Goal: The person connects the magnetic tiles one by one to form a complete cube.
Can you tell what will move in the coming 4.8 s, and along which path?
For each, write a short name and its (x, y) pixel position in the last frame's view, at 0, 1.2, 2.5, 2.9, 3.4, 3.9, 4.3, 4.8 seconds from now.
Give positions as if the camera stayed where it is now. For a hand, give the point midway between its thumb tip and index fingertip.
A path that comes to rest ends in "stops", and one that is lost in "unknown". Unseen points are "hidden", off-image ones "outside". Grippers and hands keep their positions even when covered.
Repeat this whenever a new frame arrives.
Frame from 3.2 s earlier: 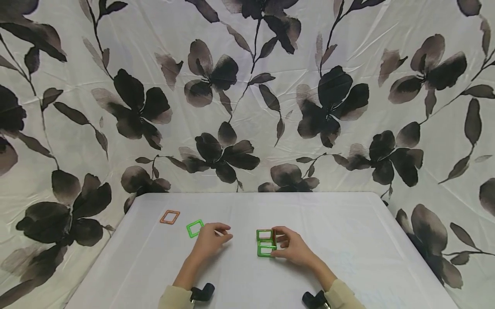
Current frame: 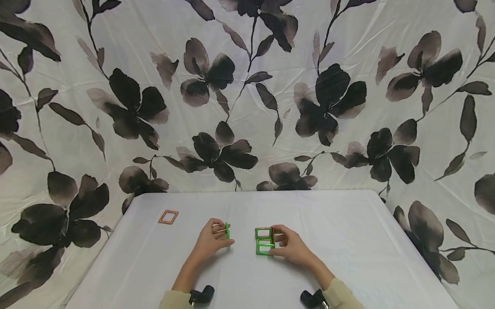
green square magnetic tile: (227, 233) (250, 237) (256, 239) stops
left hand: (224, 232) (246, 234) (251, 237) stops

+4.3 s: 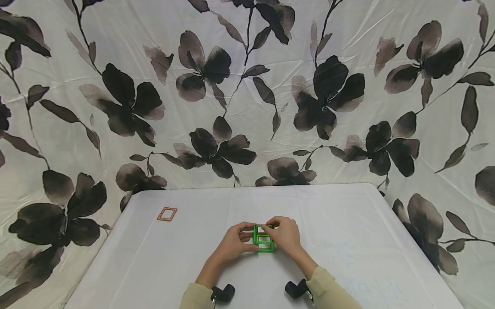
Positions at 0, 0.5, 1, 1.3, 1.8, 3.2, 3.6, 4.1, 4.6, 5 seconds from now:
orange square magnetic tile: (167, 214) (167, 214) (167, 214) (167, 214) (167, 214) (164, 215) (163, 216) (171, 216) (198, 214) (222, 219)
left hand: (251, 235) (251, 235) (251, 235) (245, 231) (202, 221) (155, 216) (156, 218) (164, 215) (190, 215) (213, 220)
right hand: (257, 225) (261, 229) (262, 233) stops

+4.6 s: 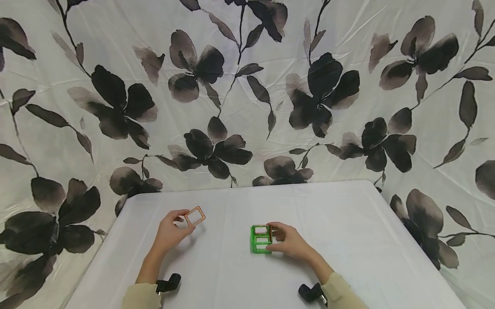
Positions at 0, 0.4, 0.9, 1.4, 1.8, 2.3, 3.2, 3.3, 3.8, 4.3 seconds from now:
orange square magnetic tile: (195, 216) (219, 221) (244, 227) (256, 229) (260, 231) stops
left hand: (186, 218) (210, 222) (235, 227) (246, 227) (251, 229) (252, 230) (252, 232) (252, 232) (251, 232) (245, 240)

